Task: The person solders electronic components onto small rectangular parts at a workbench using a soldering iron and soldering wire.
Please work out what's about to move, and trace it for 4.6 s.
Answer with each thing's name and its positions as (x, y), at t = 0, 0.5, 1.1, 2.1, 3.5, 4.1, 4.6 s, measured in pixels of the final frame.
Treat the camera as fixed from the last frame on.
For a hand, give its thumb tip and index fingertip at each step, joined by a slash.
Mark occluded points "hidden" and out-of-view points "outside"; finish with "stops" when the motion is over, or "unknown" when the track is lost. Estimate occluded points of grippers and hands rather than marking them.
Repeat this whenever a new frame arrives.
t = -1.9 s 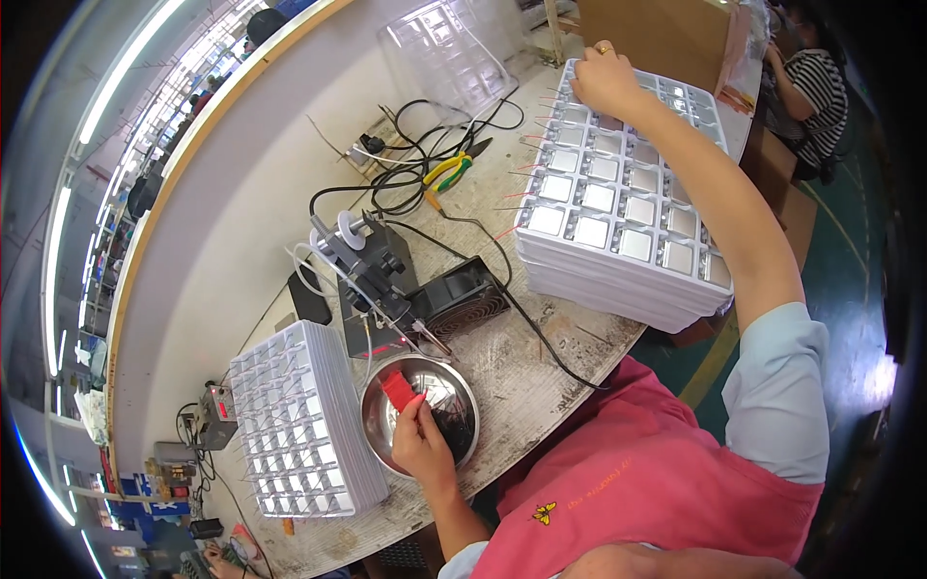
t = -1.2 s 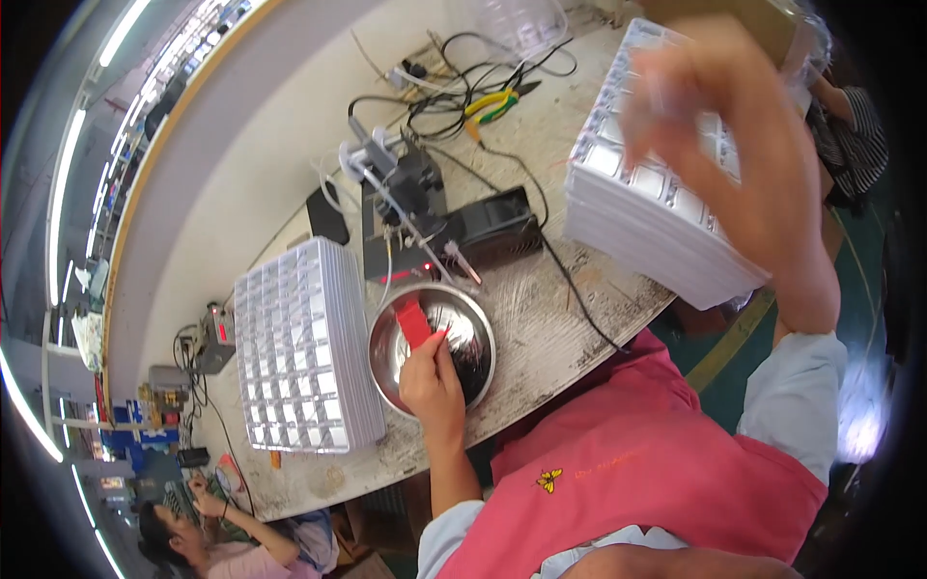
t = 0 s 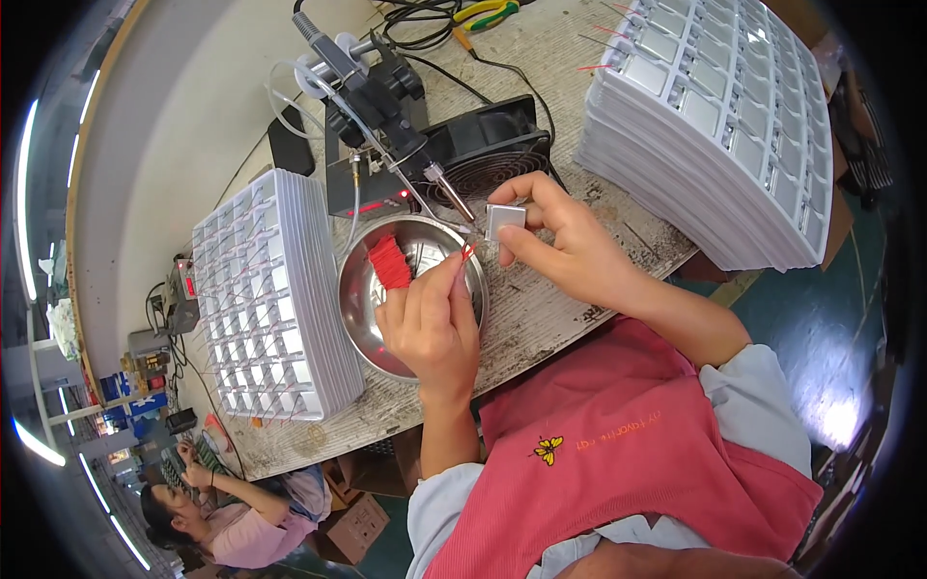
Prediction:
silver square battery cell: (505, 221) (509, 223) (509, 224) (504, 238) stops
right hand: (503, 235)/(498, 205) (507, 236)/(503, 204) (507, 241)/(505, 207) (507, 250)/(496, 220) (506, 258)/(499, 224) stops

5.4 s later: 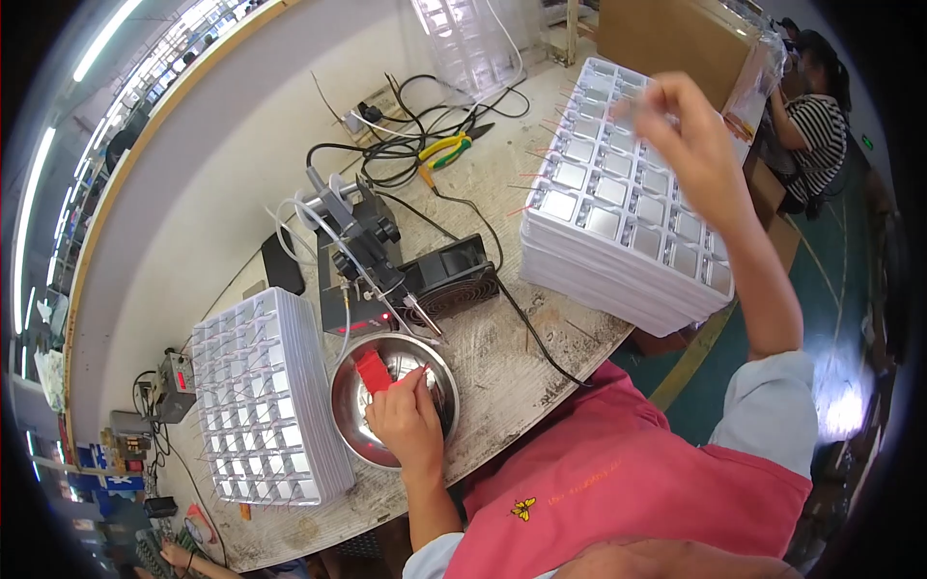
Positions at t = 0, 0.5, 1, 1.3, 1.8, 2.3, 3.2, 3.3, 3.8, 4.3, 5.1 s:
small bunch of red wires: (424, 371) (429, 368) (442, 361) (437, 362) (439, 358) (442, 361) (449, 370) (452, 366) (446, 356) stops
silver square battery cell: (626, 111) (607, 70) (618, 70) hidden hidden hidden hidden hidden hidden hidden hidden
silver square battery cell: hidden hidden hidden hidden hidden (633, 53) (505, 350) (496, 340) (472, 327) (473, 328) hidden
left hand: (421, 379)/(420, 372) (427, 376)/(424, 368) (439, 371)/(435, 364) (437, 373)/(430, 365) (439, 370)/(435, 360) (440, 373)/(437, 364) (441, 384)/(438, 374) (443, 381)/(441, 369) (441, 371)/(435, 359) (442, 365)/(439, 354) (443, 363)/(441, 354)
right hand: (638, 117)/(636, 107) (599, 70)/(601, 65) (614, 73)/(618, 70) (610, 69)/(613, 70) (618, 59)/(617, 53) (629, 49)/(631, 42) (512, 361)/(489, 331) (502, 350)/(484, 319) (475, 339)/(470, 306) (476, 338)/(474, 309) unknown

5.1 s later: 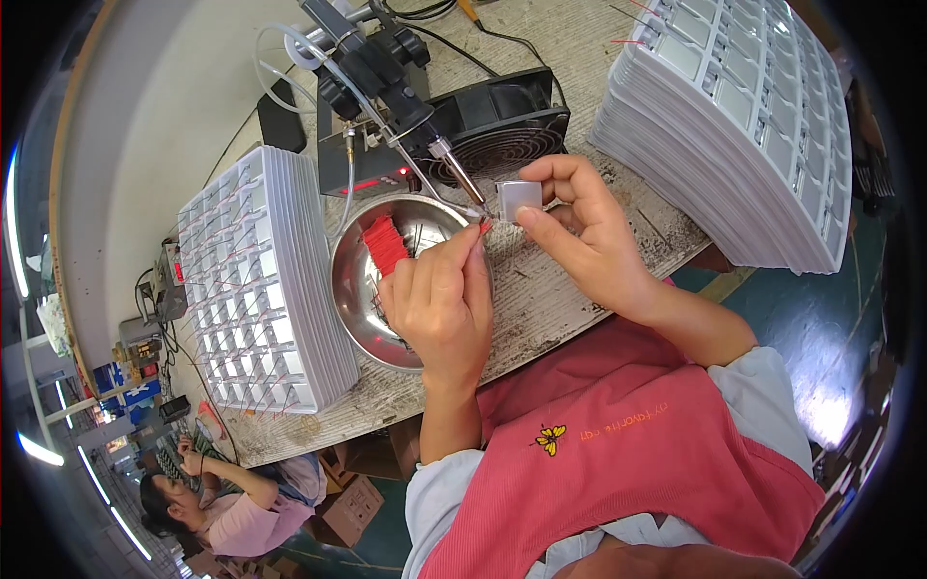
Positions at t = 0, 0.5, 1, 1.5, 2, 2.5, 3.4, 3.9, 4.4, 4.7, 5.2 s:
small bunch of red wires: (484, 227) (487, 228) (487, 232) (473, 237) (477, 239) (479, 237) (484, 233) (485, 232) (486, 232) (485, 237) (466, 239)
silver square battery cell: hidden hidden hidden (548, 181) (521, 219) (520, 219) (520, 221) (521, 222) (522, 222) (522, 226) (529, 218)
left hand: (473, 243)/(471, 232) (477, 247)/(473, 230) (479, 246)/(476, 233) (467, 254)/(462, 242) (470, 254)/(465, 240) (472, 252)/(466, 236) (473, 248)/(471, 236) (474, 246)/(472, 234) (477, 247)/(472, 234) (479, 250)/(473, 236) (457, 255)/(453, 243)

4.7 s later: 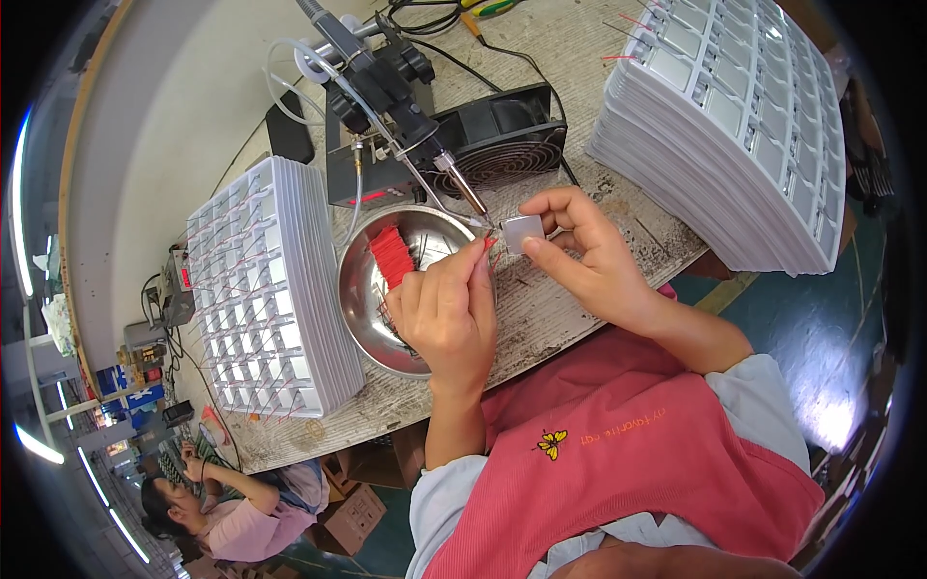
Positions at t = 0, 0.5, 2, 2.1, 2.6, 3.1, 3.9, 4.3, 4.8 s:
small bunch of red wires: (488, 243) (469, 246) (460, 257) (458, 255) (456, 259) (428, 262) (443, 272) (461, 279) (469, 276)
silver square battery cell: (523, 233) (530, 225) outside outside outside hidden hidden hidden hidden
silver square battery cell: hidden hidden hidden hidden hidden outside (802, 297) (570, 261) (551, 239)
left hand: (482, 256)/(476, 243) (461, 262)/(457, 249) (456, 263)/(454, 255) (459, 262)/(456, 255) (457, 266)/(455, 260) (427, 270)/(423, 263) (441, 286)/(434, 273) (453, 295)/(446, 283) (460, 293)/(456, 277)
right hand: (527, 245)/(523, 210) (533, 237)/(531, 204) outside outside outside outside (778, 267)/(785, 249) (562, 273)/(560, 261) (546, 252)/(540, 233)

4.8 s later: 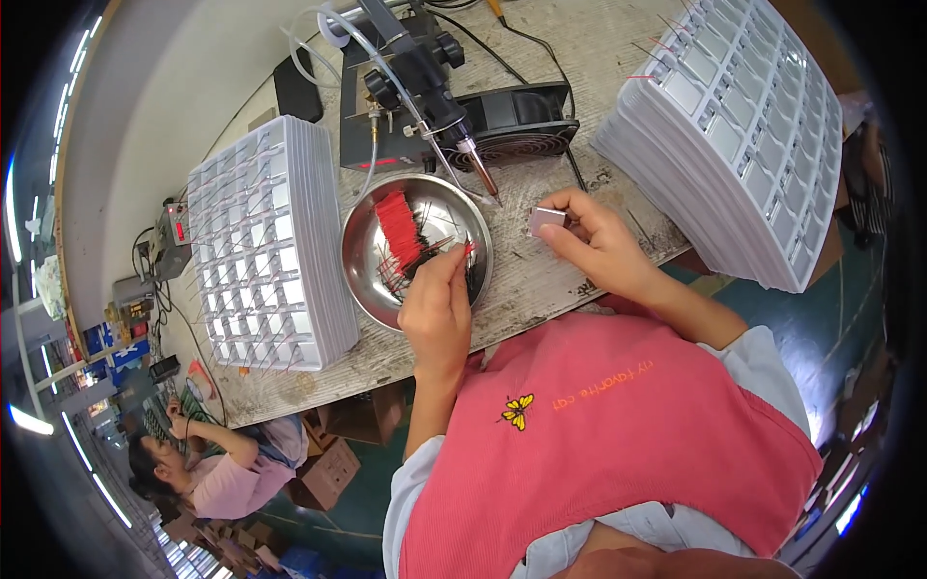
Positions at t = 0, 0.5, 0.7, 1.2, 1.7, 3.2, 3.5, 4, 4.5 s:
small bunch of red wires: (469, 248) (491, 236) (491, 231) (492, 219) (495, 219) (494, 224) (496, 222) stops
silver square battery cell: (547, 221) (534, 205) (529, 202) (530, 199) (530, 202) (525, 211) stops
left hand: (459, 262)/(457, 247) (476, 259)/(480, 237) (476, 247)/(479, 231) (479, 239)/(480, 218) (482, 238)/(483, 217) (478, 243)/(481, 222) (480, 240)/(482, 219) stops
right hand: (542, 233)/(538, 214) (529, 220)/(525, 186) (524, 218)/(521, 183) (523, 216)/(523, 177) (528, 220)/(526, 182) (530, 227)/(521, 196) stops

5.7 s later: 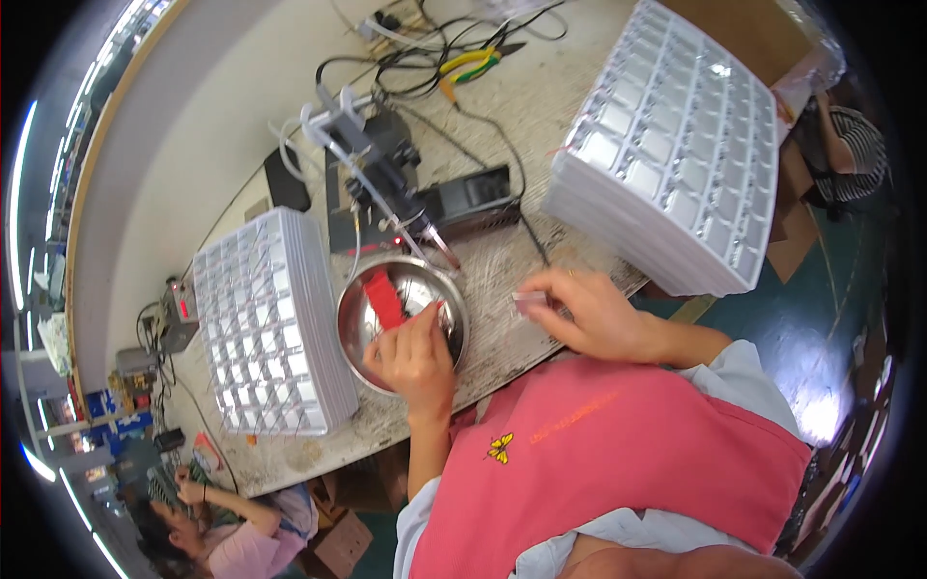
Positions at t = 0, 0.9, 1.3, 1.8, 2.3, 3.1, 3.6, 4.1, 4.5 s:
small bunch of red wires: (439, 305) (430, 305) (429, 309) (439, 311) (460, 302) (459, 287) stops
silver square battery cell: (530, 300) (686, 28) hidden hidden hidden hidden hidden hidden hidden
silver square battery cell: hidden hidden (677, 42) (618, 135) (510, 281) (488, 266) stops
left hand: (432, 317)/(433, 306) (425, 317)/(425, 307) (424, 321)/(423, 311) (434, 322)/(432, 312) (449, 315)/(448, 303) (452, 305)/(448, 287) stops
right hand: (532, 314)/(528, 292) (676, 26)/(679, 17) (670, 42)/(681, 42) (693, 189)/(705, 153) (511, 296)/(499, 271) (491, 282)/(482, 251) stops

